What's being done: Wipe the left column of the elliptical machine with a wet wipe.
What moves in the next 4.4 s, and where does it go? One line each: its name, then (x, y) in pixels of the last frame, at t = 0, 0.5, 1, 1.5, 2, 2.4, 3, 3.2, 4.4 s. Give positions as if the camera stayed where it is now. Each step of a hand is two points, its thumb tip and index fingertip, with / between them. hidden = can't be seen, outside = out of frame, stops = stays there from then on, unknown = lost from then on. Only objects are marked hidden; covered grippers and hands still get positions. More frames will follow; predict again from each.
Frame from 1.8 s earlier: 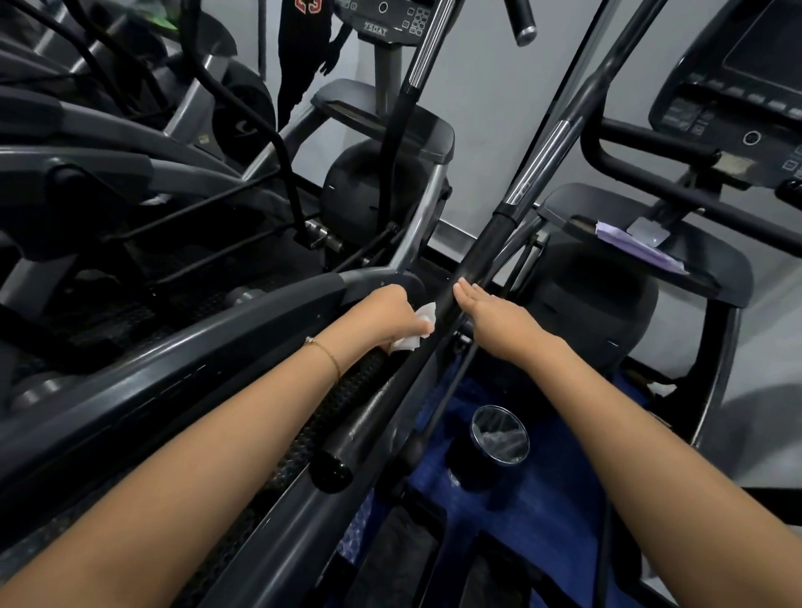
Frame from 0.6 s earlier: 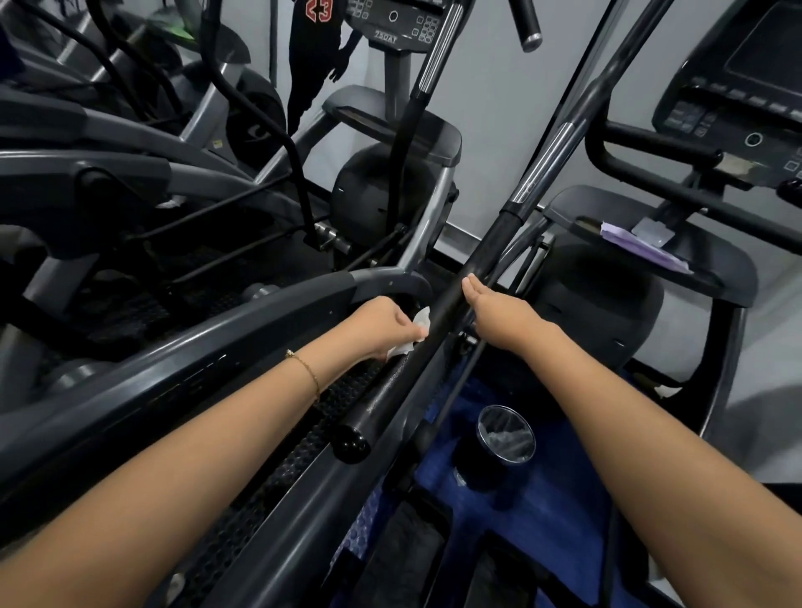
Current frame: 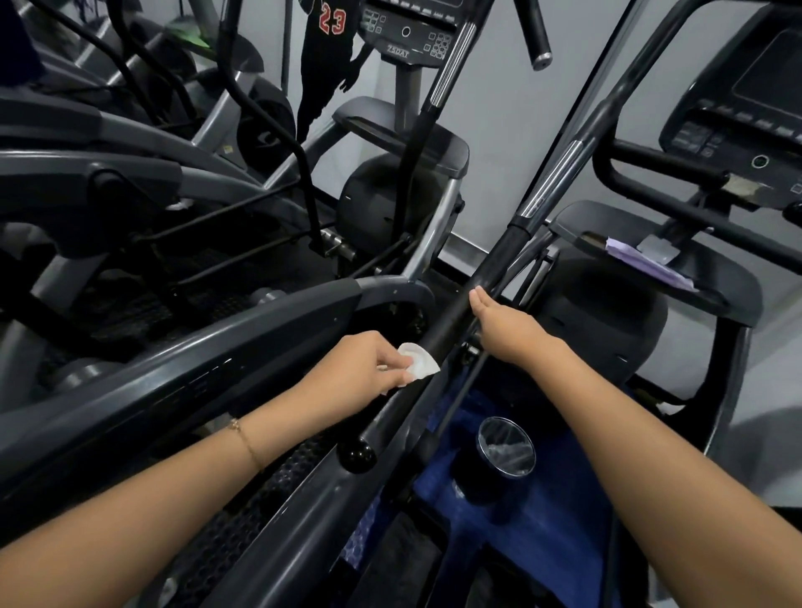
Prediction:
white wet wipe: (417, 362) (406, 384) (380, 403) (393, 401) (419, 329) (416, 364) (364, 411) (385, 386) (437, 351)
left hand: (413, 370)/(413, 364) (393, 385)/(410, 383) (367, 402)/(387, 406) (382, 403)/(401, 399) (418, 320)/(426, 316) (377, 420)/(381, 383) (355, 459)/(359, 426) (359, 454)/(372, 412) (418, 357)/(424, 336)
right hand: (498, 326)/(472, 283) (499, 328)/(474, 283) (500, 327)/(473, 283) (498, 328)/(472, 283) (422, 329)/(421, 285) (425, 367)/(408, 351) (392, 428)/(348, 421) (411, 404)/(374, 389) (446, 366)/(431, 351)

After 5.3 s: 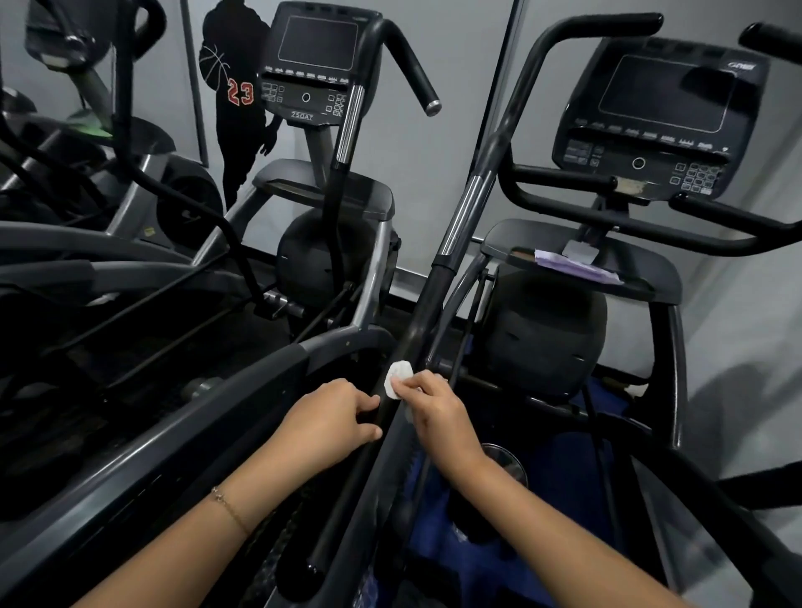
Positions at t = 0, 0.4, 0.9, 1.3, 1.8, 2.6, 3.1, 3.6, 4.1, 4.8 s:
white wet wipe: (397, 379) (420, 312) (433, 286) (422, 313) (427, 312) (427, 348) (429, 351) (424, 361) (414, 392) (400, 373)
left hand: (383, 424)/(381, 385) (404, 369)/(398, 350) (416, 342)/(413, 320) (417, 340)/(415, 321) (419, 342)/(414, 322) (435, 286)/(429, 274) (434, 298)/(428, 276) (415, 340)/(406, 328) (413, 347)/(406, 330) (407, 355)/(402, 336)
right hand: (407, 404)/(391, 379) (437, 322)/(418, 309) (449, 302)/(436, 299) (435, 337)/(422, 328) (436, 335)/(423, 315) (427, 346)/(424, 339) (422, 350)/(415, 365) (424, 353)/(414, 347) (415, 380)/(404, 376) (402, 387)/(400, 381)

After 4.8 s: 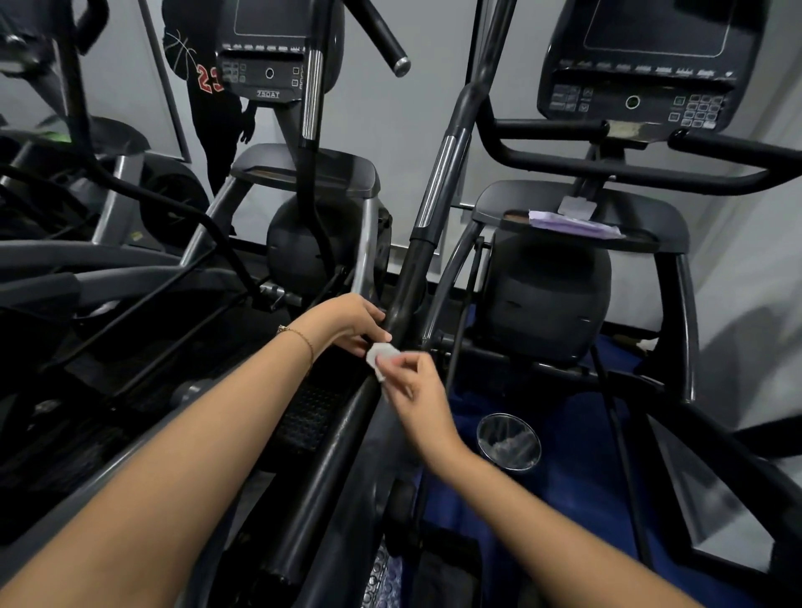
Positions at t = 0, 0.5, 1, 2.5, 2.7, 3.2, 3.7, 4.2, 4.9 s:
white wet wipe: (381, 359) (380, 361) (403, 296) (441, 213) (461, 162) (447, 159) (436, 204) (416, 117) (439, 121)
left hand: (390, 339)/(385, 318) (391, 339)/(385, 319) (394, 281)/(392, 290) (434, 234)/(428, 183) (435, 236)/(427, 183) (439, 230)/(416, 189) (430, 238)/(417, 201) (408, 122)/(409, 121) (433, 127)/(428, 132)
right hand: (384, 373)/(382, 367) (385, 373)/(364, 367) (410, 301)/(403, 303) (433, 230)/(429, 236) (452, 179)/(451, 191) (459, 176)/(447, 173) (453, 220)/(433, 205) (465, 105)/(462, 84) (495, 139)/(456, 110)

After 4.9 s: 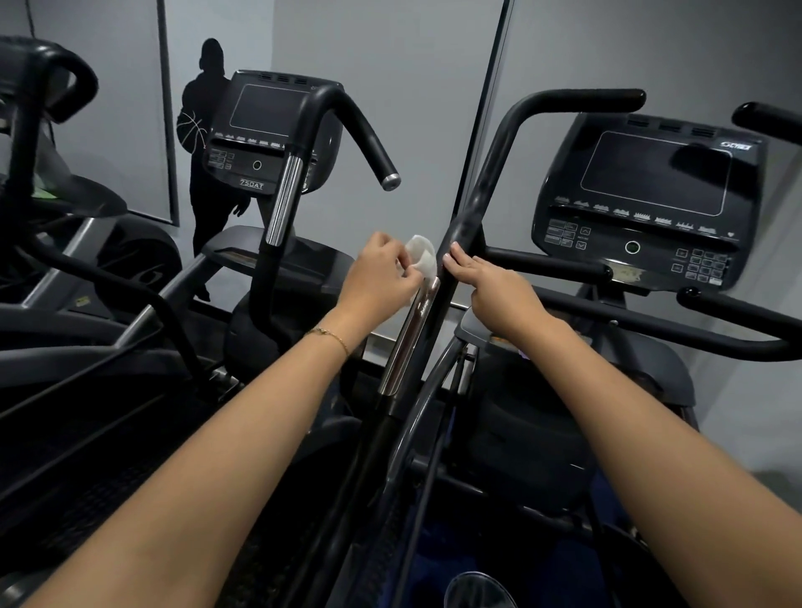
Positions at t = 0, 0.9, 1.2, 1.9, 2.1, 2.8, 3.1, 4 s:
white wet wipe: (421, 258) (436, 279) (421, 320) (425, 313) (432, 290) (426, 311) (436, 283) (391, 355)
left hand: (413, 264)/(406, 267) (444, 270)/(424, 266) (432, 322)/(409, 309) (442, 313)/(415, 303) (448, 294)/(422, 282) (438, 312)/(414, 293) (449, 282)/(424, 269) (402, 341)/(401, 341)
right hand: (488, 286)/(443, 246) (488, 288)/(443, 245) (486, 292)/(443, 247) (484, 292)/(442, 248) (493, 295)/(442, 250) (492, 302)/(442, 251) (490, 300)/(441, 250) (468, 319)/(441, 265)

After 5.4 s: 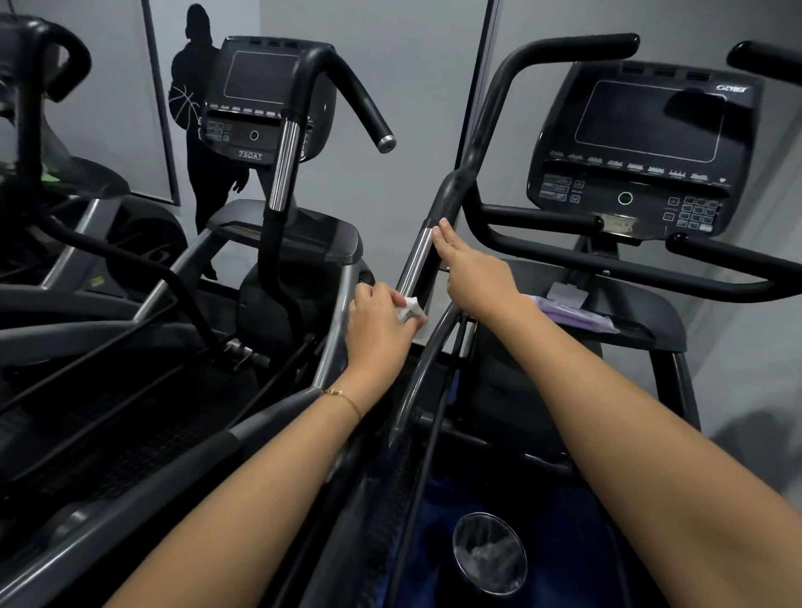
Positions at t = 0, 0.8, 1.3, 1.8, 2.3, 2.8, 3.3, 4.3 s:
white wet wipe: (410, 310) (461, 268) (446, 260) (446, 199) (441, 179) (432, 193) (442, 209) (443, 234)
left hand: (424, 312)/(400, 301) (437, 241)/(437, 232) (433, 247)/(422, 223) (435, 247)/(424, 223) (434, 245)/(423, 223) (435, 246)/(423, 221) (433, 246)/(423, 223) (427, 255)/(425, 228)
right hand: (466, 271)/(434, 221) (465, 270)/(477, 254) (448, 270)/(441, 258) (454, 214)/(444, 196) (444, 179)/(441, 177) (447, 191)/(439, 190) (453, 221)/(444, 214) (443, 246)/(437, 238)

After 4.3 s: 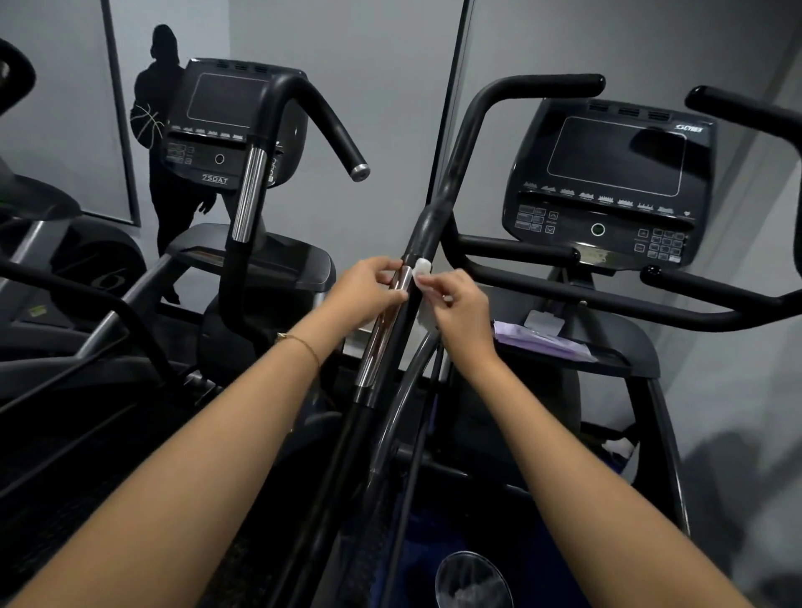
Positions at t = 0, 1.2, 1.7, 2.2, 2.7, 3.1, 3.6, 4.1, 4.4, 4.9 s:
white wet wipe: (422, 272) (391, 326) (398, 314) (404, 280) (366, 363) (361, 278) (393, 322) (359, 353) (400, 283) (408, 271)
left hand: (405, 295)/(403, 265) (380, 406)/(334, 335) (379, 403)/(327, 335) (378, 402)/(324, 334) (369, 361)/(370, 353) (365, 270)/(358, 279) (396, 316)/(392, 304) (357, 358)/(360, 365) (401, 291)/(400, 297) (397, 269)/(400, 274)
right hand: (423, 285)/(416, 276) (398, 335)/(396, 321) (396, 329)/(388, 319) (409, 291)/(401, 292) (367, 361)/(365, 345) (456, 273)/(417, 243) (456, 279)/(418, 240) (454, 281)/(418, 242) (456, 283)/(418, 242) (461, 279)/(417, 242)

